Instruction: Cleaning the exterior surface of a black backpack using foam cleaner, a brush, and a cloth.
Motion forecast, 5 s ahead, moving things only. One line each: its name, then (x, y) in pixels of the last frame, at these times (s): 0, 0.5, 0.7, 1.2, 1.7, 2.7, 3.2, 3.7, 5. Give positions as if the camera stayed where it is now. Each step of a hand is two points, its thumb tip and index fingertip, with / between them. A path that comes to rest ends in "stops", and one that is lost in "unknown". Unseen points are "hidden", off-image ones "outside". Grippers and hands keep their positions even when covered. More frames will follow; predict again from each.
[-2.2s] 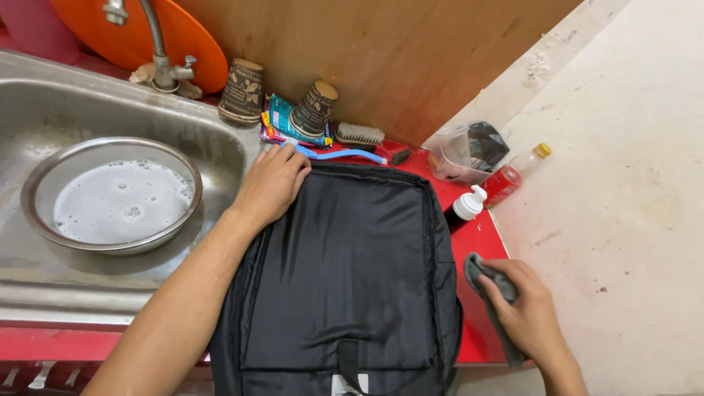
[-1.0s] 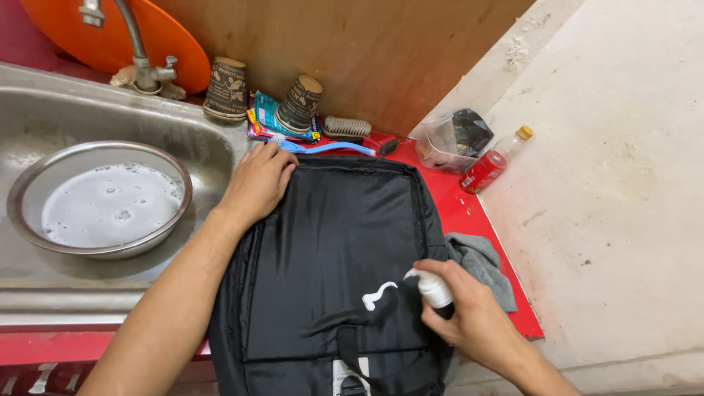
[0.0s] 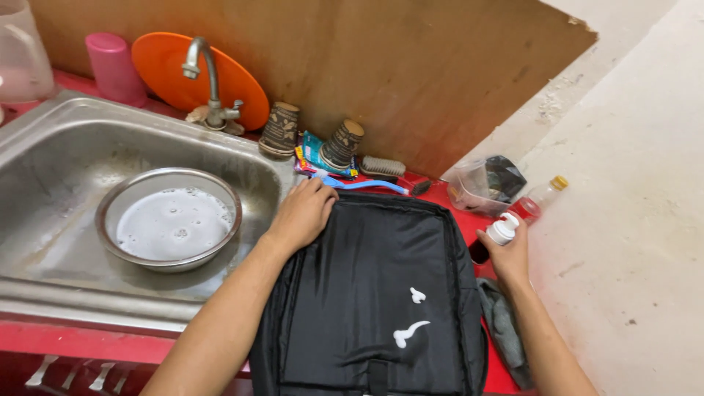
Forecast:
blue long-handled brush: (360, 184) (360, 184) (359, 184) (360, 151) (237, 221) (442, 190) (466, 309) (457, 314) (442, 339)
black backpack: (371, 297) (364, 300) (365, 291) (373, 284) (386, 278) (368, 309) (359, 312) stops
right hand: (478, 231)/(512, 210) (353, 191)/(351, 177) (359, 187)/(355, 179) (356, 160)/(357, 149) (233, 216)/(233, 220) (445, 209)/(442, 199) (509, 324)/(482, 305) (435, 308)/(455, 313) (416, 342)/(438, 340)

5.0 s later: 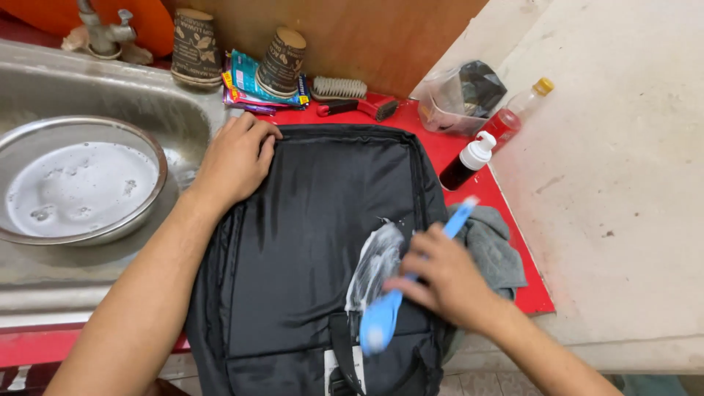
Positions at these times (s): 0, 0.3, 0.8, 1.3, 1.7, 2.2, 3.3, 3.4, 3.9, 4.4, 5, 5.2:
blue long-handled brush: (416, 273) (429, 283) (474, 258) (486, 221) (423, 279) (444, 210) (485, 198) (443, 254) (447, 227) (414, 269) (404, 288) (390, 309)
right hand: (383, 285)/(408, 279) (398, 292)/(420, 287) (449, 247)/(467, 258) (461, 209)/(478, 223) (397, 267)/(418, 284) (430, 194)/(440, 212) (460, 187)/(476, 201) (417, 248)/(435, 257) (433, 212)/(438, 223) (388, 275)/(395, 236) (423, 309)/(397, 279) (425, 325)/(391, 306)

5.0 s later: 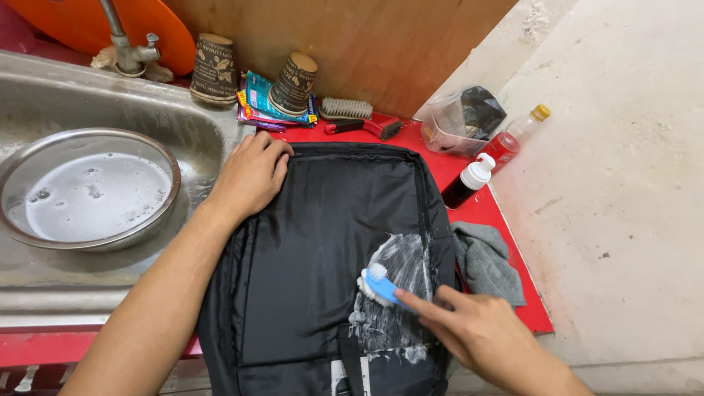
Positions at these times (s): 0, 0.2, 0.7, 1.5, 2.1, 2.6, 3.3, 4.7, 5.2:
blue long-handled brush: (407, 301) (392, 323) (390, 293) (455, 250) (433, 262) (454, 302) (464, 277) (376, 315) (428, 245)
black backpack: (330, 270) (332, 267) (333, 269) (337, 271) (336, 269) (338, 267) (342, 265) stops
right hand: (425, 322)/(400, 292) (427, 339)/(394, 319) (415, 318)/(391, 289) (457, 265)/(444, 235) (442, 288)/(427, 255) (503, 353)/(451, 298) (454, 294)/(442, 264) (401, 332)/(371, 308) (433, 287)/(410, 256)

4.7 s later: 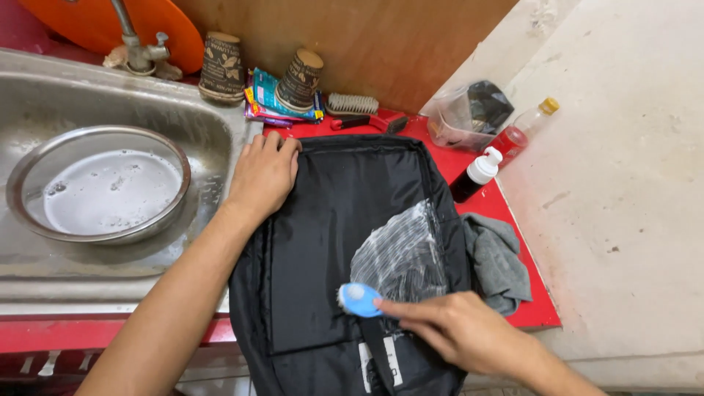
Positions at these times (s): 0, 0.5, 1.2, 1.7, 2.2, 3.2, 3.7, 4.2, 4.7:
gray cloth: (496, 261) (496, 261) (496, 261) (496, 261) (502, 270) (421, 265) (429, 389) (458, 265) (397, 286)
blue long-handled brush: (380, 305) (428, 236) (392, 353) (481, 230) (461, 254) stops
black backpack: (350, 264) (351, 264) (350, 265) (351, 263) (351, 261) (341, 272) (337, 275) (338, 264) (336, 264)
left hand: (295, 156)/(295, 148) (295, 158)/(294, 150) (296, 157)/(295, 151) (294, 155)/(294, 149) (293, 156)/(294, 150) (294, 157)/(295, 152) (293, 150)/(285, 153) (367, 186)/(372, 175) (354, 183)/(363, 166)
right hand: (406, 326)/(376, 303) (438, 283)/(415, 252) (404, 365)/(361, 354) (485, 246)/(471, 220) (499, 245)/(508, 220) (414, 254)/(417, 224) (436, 381)/(431, 370) (416, 233)/(410, 208) (409, 311)/(389, 287)

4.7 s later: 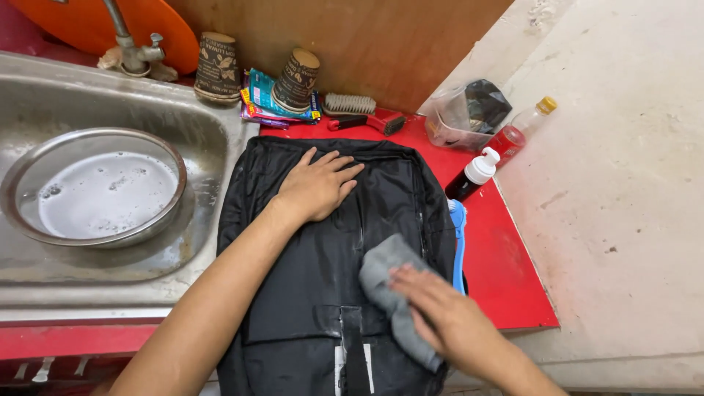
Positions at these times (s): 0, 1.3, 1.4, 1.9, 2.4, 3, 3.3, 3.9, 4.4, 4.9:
gray cloth: (396, 291) (392, 302) (386, 320) (400, 238) (393, 320) (442, 291) (347, 295) (259, 329) (317, 177) (374, 203)
black backpack: (336, 264) (338, 265) (335, 264) (338, 261) (339, 261) (334, 260) (336, 257) (344, 253) (340, 249) (342, 257)
left hand: (353, 183)/(362, 166) (351, 181)/(356, 163) (351, 180)/(356, 162) (351, 179)/(353, 164) (353, 179)/(357, 161) (352, 177)/(356, 160) (349, 177)/(355, 158) (337, 150)/(341, 147) (329, 136)/(336, 136) (314, 123)/(329, 126)
right hand: (410, 311)/(389, 288) (398, 299)/(400, 266) (390, 330)/(390, 290) (403, 234)/(409, 207) (406, 324)/(419, 308) (444, 296)/(456, 267) (329, 322)/(337, 299) (285, 346)/(267, 344) (332, 199)/(326, 182) (409, 214)/(384, 200)

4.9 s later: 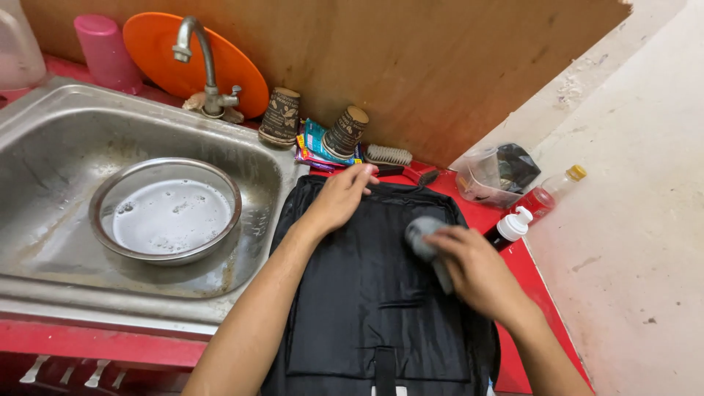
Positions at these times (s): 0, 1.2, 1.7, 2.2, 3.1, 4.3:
gray cloth: (429, 244) (315, 355) (377, 213) (421, 310) (563, 329) (556, 331)
black backpack: (380, 295) (385, 293) (379, 290) (381, 293) (399, 315) (396, 285)
left hand: (367, 169)/(377, 172) (344, 156)/(357, 170) (350, 160)/(358, 175) (353, 167)/(356, 187) (371, 360)/(429, 351) (427, 240)/(420, 256)
right hand: (448, 259)/(424, 243) outside (376, 233)/(369, 213) (437, 326)/(411, 315) (513, 320)/(513, 301) (495, 221)/(525, 201)

